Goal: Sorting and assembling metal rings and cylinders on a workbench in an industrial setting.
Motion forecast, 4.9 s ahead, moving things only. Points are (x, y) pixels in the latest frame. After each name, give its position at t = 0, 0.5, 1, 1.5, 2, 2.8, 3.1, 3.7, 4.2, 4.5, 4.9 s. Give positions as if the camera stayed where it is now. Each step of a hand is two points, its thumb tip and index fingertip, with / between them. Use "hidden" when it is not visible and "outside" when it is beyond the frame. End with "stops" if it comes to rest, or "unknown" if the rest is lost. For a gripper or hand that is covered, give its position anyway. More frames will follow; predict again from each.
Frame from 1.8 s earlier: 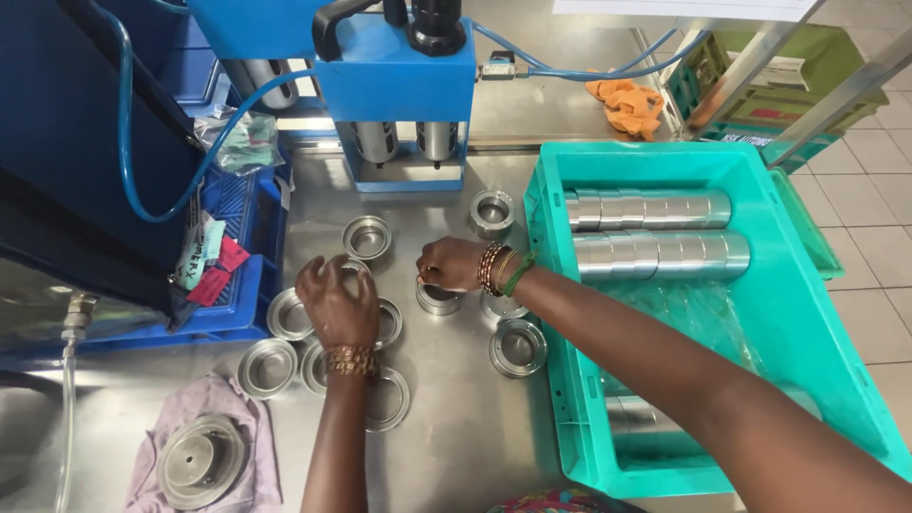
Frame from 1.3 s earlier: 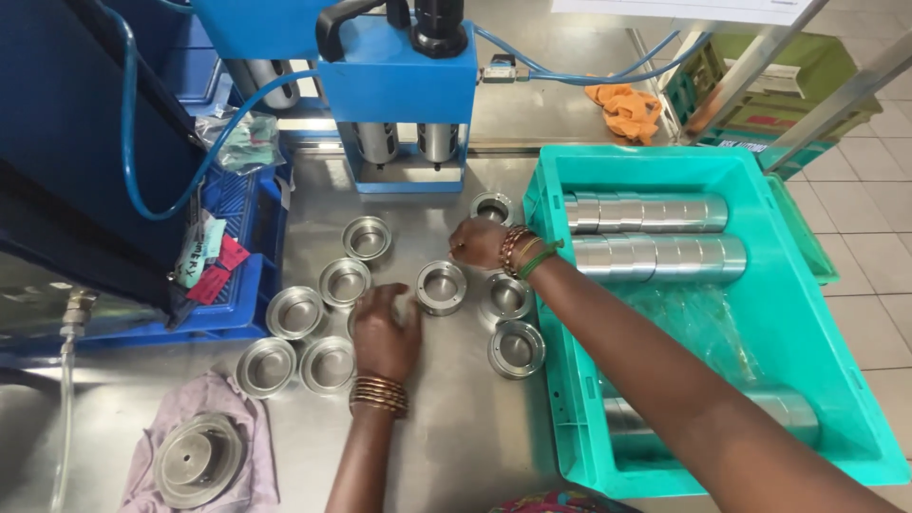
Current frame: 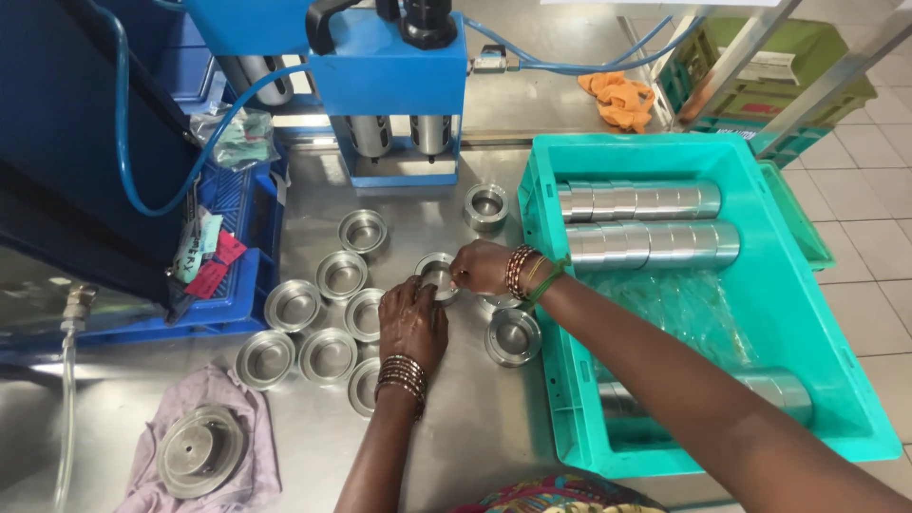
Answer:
steel cylindrical cup with ring: (436, 276) (433, 273) (418, 264) (394, 273) stops
steel cylindrical cup with ring: (486, 207) (486, 207) (482, 209) (473, 222) (458, 238) (458, 238) (458, 238) (458, 238) (458, 242) (456, 232) (422, 221)
left hand: (439, 311)/(432, 287) (455, 300)/(442, 287) (405, 246)/(406, 267) (386, 277)/(367, 236) (382, 277)/(363, 241) (381, 281)/(361, 244) (382, 280)/(361, 242) (381, 277)/(361, 241) (463, 271)/(464, 242) (468, 244)/(465, 236) (417, 217)/(408, 217)
right hand: (453, 281)/(457, 284) (454, 284)/(459, 287) (481, 231)/(483, 235) (467, 245)/(467, 247) (471, 227)/(476, 236) (469, 210)/(476, 213) (469, 215)/(476, 216) (438, 227)/(446, 231) (445, 218)/(452, 223) (453, 189)/(461, 191) (451, 199)/(465, 191)

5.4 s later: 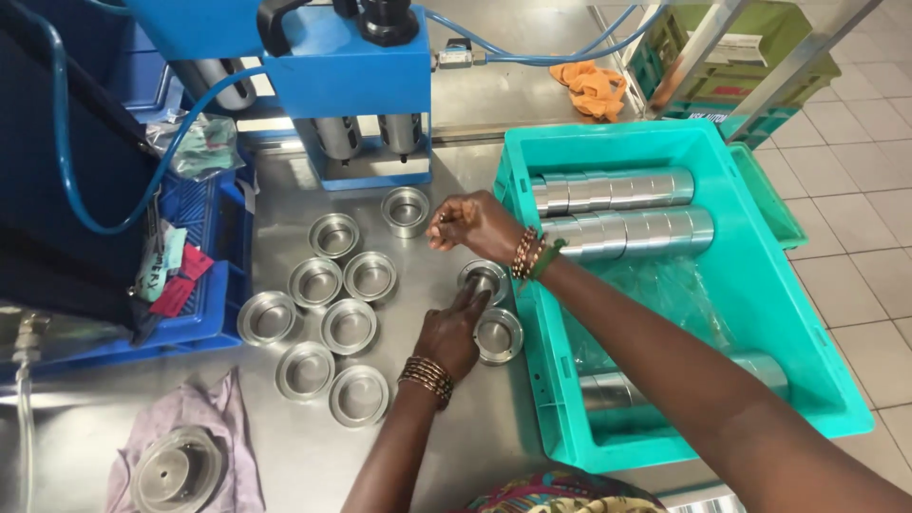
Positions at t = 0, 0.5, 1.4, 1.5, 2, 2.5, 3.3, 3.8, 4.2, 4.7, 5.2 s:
steel cylindrical cup with ring: (482, 282) (433, 338) (422, 394) stops
steel cylindrical cup with ring: (496, 336) (496, 336) (496, 336) (496, 336) (496, 336) (496, 336) (443, 464) (377, 495) outside outside outside
left hand: (469, 324)/(479, 284) (458, 385)/(445, 352) (438, 459)/(442, 419) (439, 461)/(442, 421) (435, 467)/(431, 434) outside/(393, 495) outside/(468, 491) (350, 503)/(366, 500) outside (416, 478)/(404, 449) (457, 460)/(438, 412)
right hand: (433, 233)/(432, 232) (454, 305)/(454, 301) (481, 439)/(483, 438) (482, 447)/(483, 445) (471, 462)/(474, 457) (458, 505)/(457, 497) (437, 448)/(441, 443) (442, 419)/(447, 417) (409, 408)/(416, 408) (420, 394)/(423, 395) (444, 386)/(450, 385)

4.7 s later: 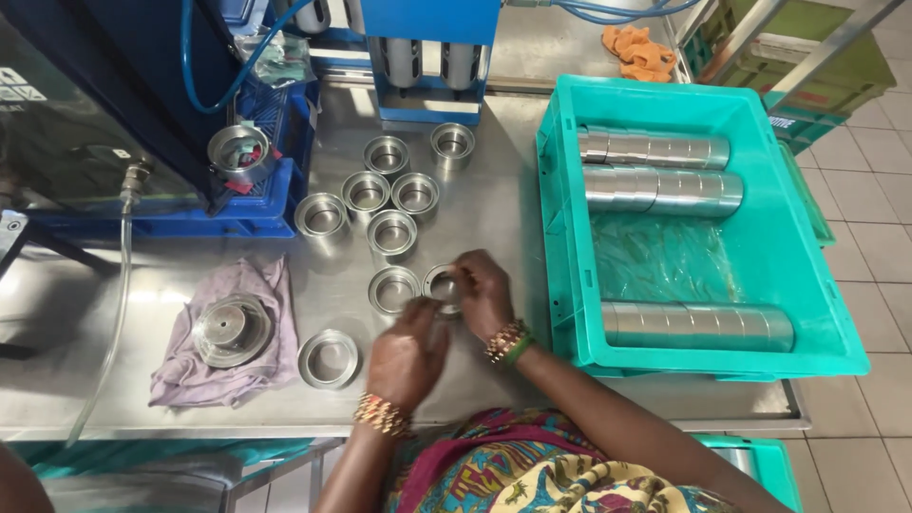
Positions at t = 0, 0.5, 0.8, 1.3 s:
steel cylindrical cup with ring: (445, 289) (453, 289) (451, 288) (468, 285)
left hand: (441, 326)/(434, 303) (476, 330)/(465, 291) (473, 318)/(466, 295) (469, 288)/(453, 268)
right hand: (452, 270)/(454, 271) (474, 266)/(478, 268) (474, 269)/(478, 271) (487, 258)/(488, 259)

